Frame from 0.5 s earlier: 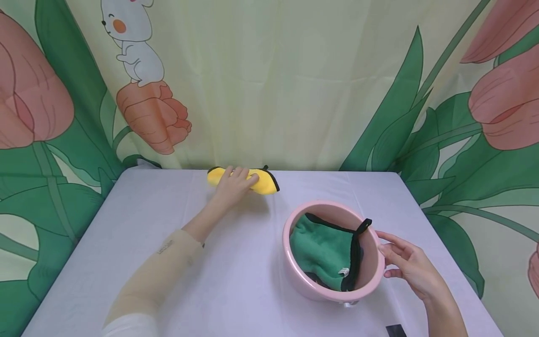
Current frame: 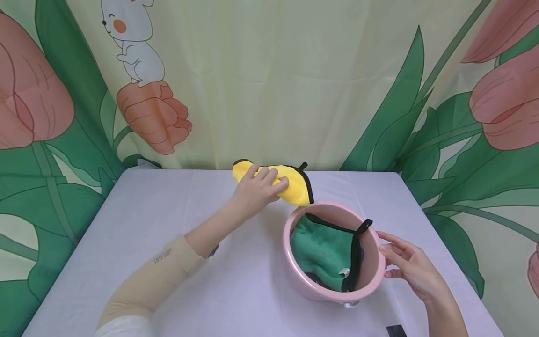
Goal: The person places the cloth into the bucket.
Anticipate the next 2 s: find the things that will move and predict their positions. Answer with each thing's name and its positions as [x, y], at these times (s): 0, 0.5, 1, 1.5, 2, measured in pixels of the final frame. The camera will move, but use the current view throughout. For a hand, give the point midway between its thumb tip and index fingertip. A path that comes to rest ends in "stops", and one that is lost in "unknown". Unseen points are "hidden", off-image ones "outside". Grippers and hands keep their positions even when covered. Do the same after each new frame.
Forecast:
yellow cloth with black trim: [275, 183] [309, 206] [329, 231] [335, 240] [334, 242]
left hand: [282, 188] [312, 211] [334, 239] [343, 257] [343, 261]

